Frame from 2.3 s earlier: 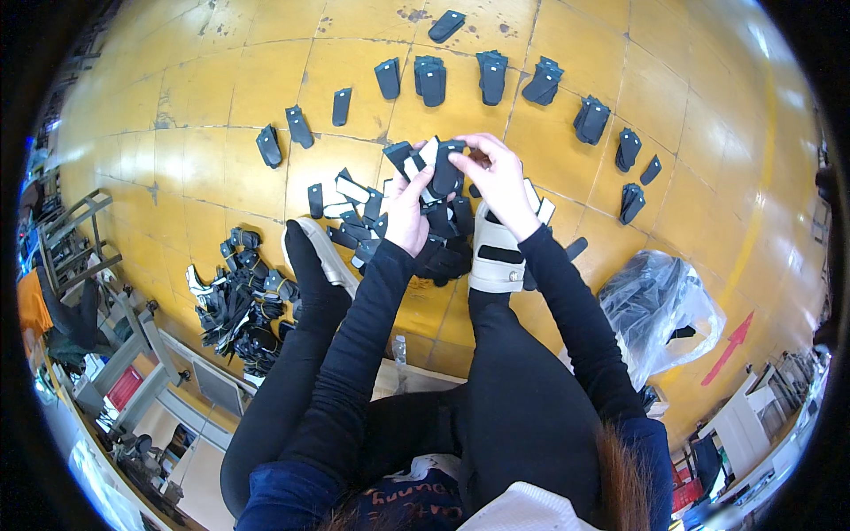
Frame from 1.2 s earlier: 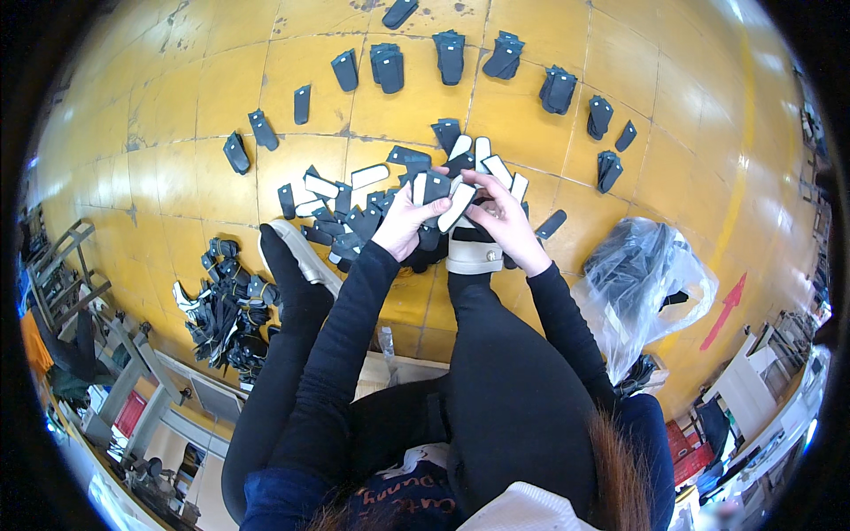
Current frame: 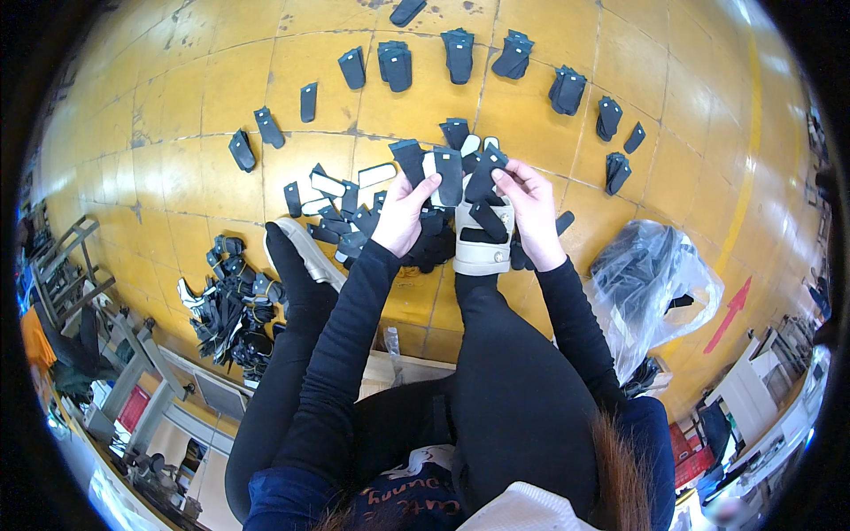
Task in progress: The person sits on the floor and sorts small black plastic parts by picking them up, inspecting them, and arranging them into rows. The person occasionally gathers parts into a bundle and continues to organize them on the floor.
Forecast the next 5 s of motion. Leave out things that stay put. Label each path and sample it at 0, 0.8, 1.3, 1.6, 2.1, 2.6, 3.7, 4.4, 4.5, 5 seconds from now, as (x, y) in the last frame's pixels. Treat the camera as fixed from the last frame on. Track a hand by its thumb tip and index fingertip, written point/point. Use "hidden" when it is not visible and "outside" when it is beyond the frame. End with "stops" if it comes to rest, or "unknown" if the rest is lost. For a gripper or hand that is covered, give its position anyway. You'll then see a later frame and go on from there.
bunch of black flat pieces: (433, 173) (441, 175) (434, 188) (434, 194) (437, 207) (466, 191) (466, 178) (334, 146) (300, 155) (246, 179)
black flat piece: hidden hidden hidden hidden hidden hidden (487, 176) (322, 137) (285, 148) (230, 179)
left hand: (437, 177)/(441, 160) (446, 183)/(441, 161) (424, 181)/(433, 174) (426, 189)/(437, 184) (434, 188)/(452, 180) (477, 178)/(486, 164) (494, 190)/(491, 169) (351, 139)/(344, 133) (317, 144)/(310, 140) (254, 168)/(249, 166)
right hand: (497, 175)/(493, 171) (471, 183)/(477, 170) (460, 195)/(459, 178) (459, 201)/(461, 191) (447, 226)/(455, 219) (476, 216)/(481, 210) (522, 150)/(517, 134) (481, 165)/(478, 137) (493, 163)/(489, 139) (528, 164)/(526, 144)

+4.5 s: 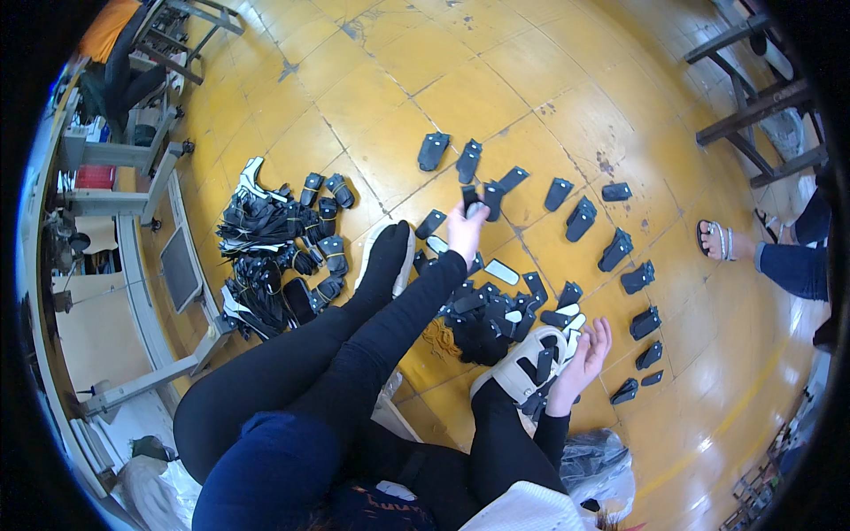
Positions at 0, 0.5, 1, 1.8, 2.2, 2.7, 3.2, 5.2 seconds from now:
bunch of black flat pieces: (471, 202) (404, 163) (419, 136) (562, 454) (553, 444) (523, 480) (548, 508) (602, 481)
black flat piece: (493, 199) (413, 156) (430, 151) stops
black flat piece: hidden hidden hidden hidden hidden hidden outside (533, 504)
left hand: (490, 210)/(487, 201) (419, 163)/(416, 157) (433, 144)/(430, 149) (631, 465)/(621, 469) (588, 425)/(599, 433) (587, 444)/(595, 456) (611, 504)/(626, 502) (572, 519)/(607, 482)
right hand: (588, 336)/(597, 321) (603, 352)/(610, 340) (610, 351)/(615, 340) (520, 458)/(572, 479) (471, 464)/(555, 474) (499, 510)/(466, 528) outside (594, 501)/(582, 488)

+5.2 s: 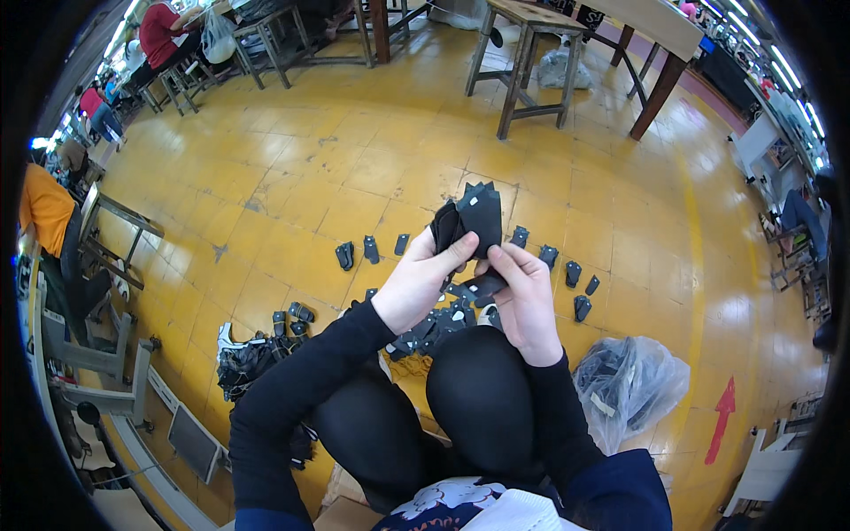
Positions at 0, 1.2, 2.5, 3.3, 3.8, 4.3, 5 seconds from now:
bunch of black flat pieces: (470, 226) (463, 279) (444, 236) (451, 247) (446, 256) (444, 258) (437, 259)
left hand: (470, 237)/(480, 230) (492, 288)/(489, 289) (436, 227)/(457, 210) (441, 228)/(462, 226) (446, 242)/(460, 242) (450, 253)/(449, 246) (452, 266)/(449, 251)
right hand: (499, 250)/(486, 251) (493, 282)/(489, 264) (489, 253)/(492, 221) (490, 247)/(499, 237) (474, 261)/(479, 255) (473, 262)/(477, 256) (470, 263)/(469, 257)

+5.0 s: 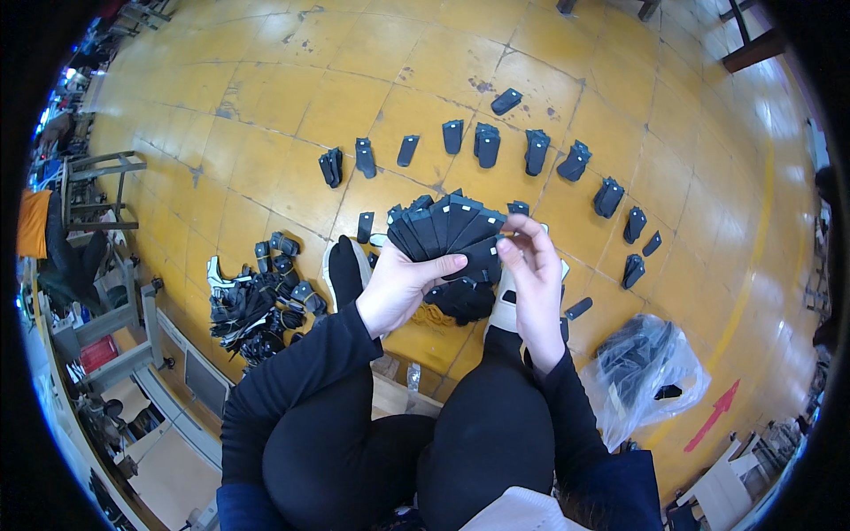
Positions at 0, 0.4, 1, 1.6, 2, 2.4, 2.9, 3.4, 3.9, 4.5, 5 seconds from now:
bunch of black flat pieces: (442, 234) (447, 248) (438, 251) (441, 250) (435, 255) (443, 260) (449, 261) (436, 247) (400, 224) (416, 244) (419, 251)
black flat piece: hidden (490, 245) (472, 249) (495, 246) (529, 274) (523, 292) (520, 206) (456, 146) (451, 136) stops
black flat piece: (478, 255) (485, 276) (475, 284) (485, 290) (477, 286) (476, 287) (469, 288) (462, 271) (429, 237) (449, 246) (536, 215)
left hand: (464, 258)/(464, 221) (462, 269)/(466, 230) (448, 269)/(451, 241) (456, 278)/(459, 247) (452, 280)/(455, 250) (461, 284)/(470, 257) (461, 283)/(471, 260) (453, 266)/(458, 241) (420, 236)/(423, 217) (423, 243)/(426, 228) (426, 254)/(437, 251)
right hand: (497, 245)/(498, 229) (496, 246)/(495, 231) (479, 258)/(477, 245) (509, 242)/(501, 231) (525, 270)/(530, 249) (525, 300)/(522, 287) (522, 211)/(523, 198) (456, 165)/(456, 151) (464, 225)/(444, 231) (461, 240)/(459, 231) (537, 224)/(546, 207)

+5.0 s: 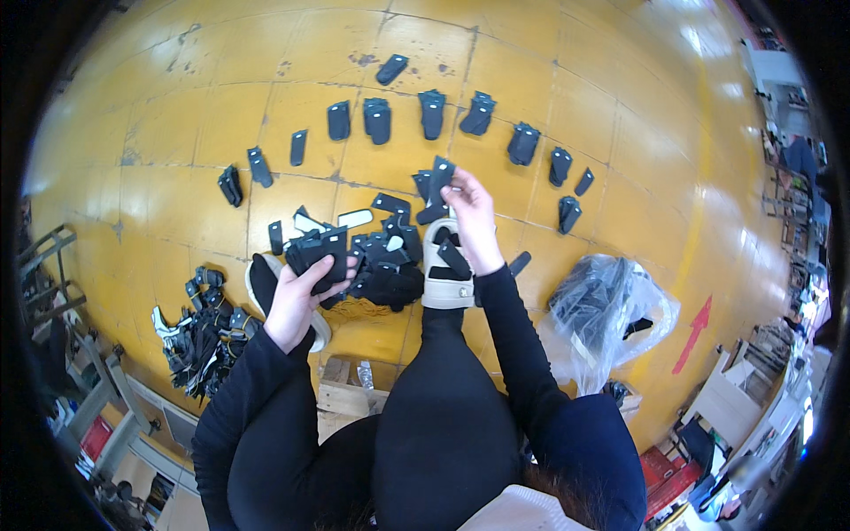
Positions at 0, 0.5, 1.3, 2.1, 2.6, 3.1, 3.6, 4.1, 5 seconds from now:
bunch of black flat pieces: (319, 256) (314, 260) (315, 258) (327, 268) (328, 268) (324, 264) (342, 271) (352, 274) (359, 274)
black flat piece: (440, 182) (548, 196) (557, 216) (565, 215) stops
black flat piece: hidden hidden (335, 253) (362, 263) (497, 177) (522, 145) hidden hidden hidden
black flat piece: hidden hidden hidden hidden hidden (556, 185) (558, 166) stops
left hand: (325, 258)/(338, 251) (318, 258)/(328, 249) (325, 261)/(324, 249) (350, 271)/(350, 259) (330, 265)/(345, 249) (332, 264)/(344, 253) (345, 277)/(353, 264) (358, 282)/(362, 267) (365, 286)/(374, 267)
right hand: (445, 191)/(453, 170) (548, 210)/(556, 199) (555, 231)/(563, 221) (399, 284)/(378, 266) (498, 205)/(500, 185) (551, 192)/(556, 188) (517, 165)/(527, 157) (428, 135)/(431, 121) (354, 174)/(349, 156)

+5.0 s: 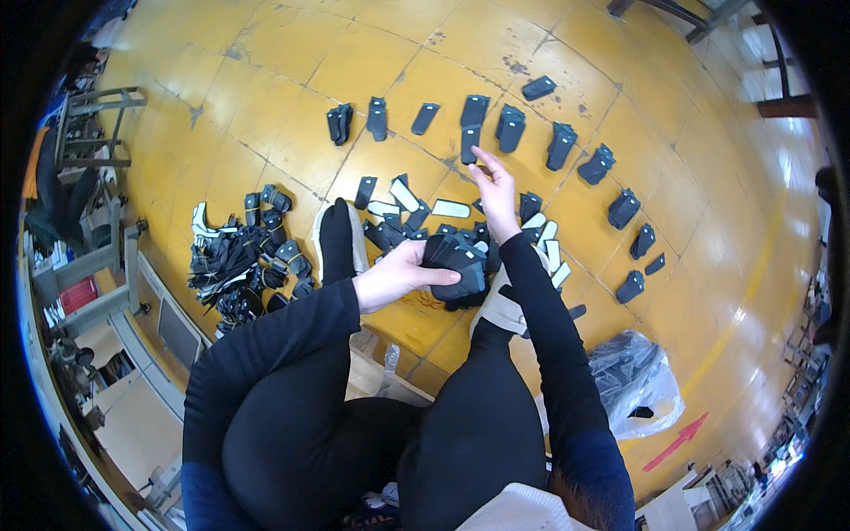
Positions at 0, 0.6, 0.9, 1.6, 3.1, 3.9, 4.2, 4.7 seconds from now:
bunch of black flat pieces: (453, 264) (405, 219) (398, 217) (404, 235) (359, 239) stops
black flat piece: (470, 143) (474, 112) stops
black flat piece: hidden hidden hidden hidden (600, 243) (625, 210) hidden hidden
black flat piece: hidden hidden hidden hidden hidden (523, 187) (615, 230) (631, 258)
left hand: (455, 278)/(467, 264) (412, 219)/(415, 214) (404, 218)/(407, 213) (407, 238)/(409, 232) (361, 243)/(367, 237) stops
right hand: (470, 168)/(472, 149) (439, 210)/(428, 196) (433, 222)/(422, 208) (443, 234)/(432, 219) (588, 259)/(594, 248) (556, 195)/(540, 190) (617, 243)/(615, 235) (634, 267)/(632, 262)

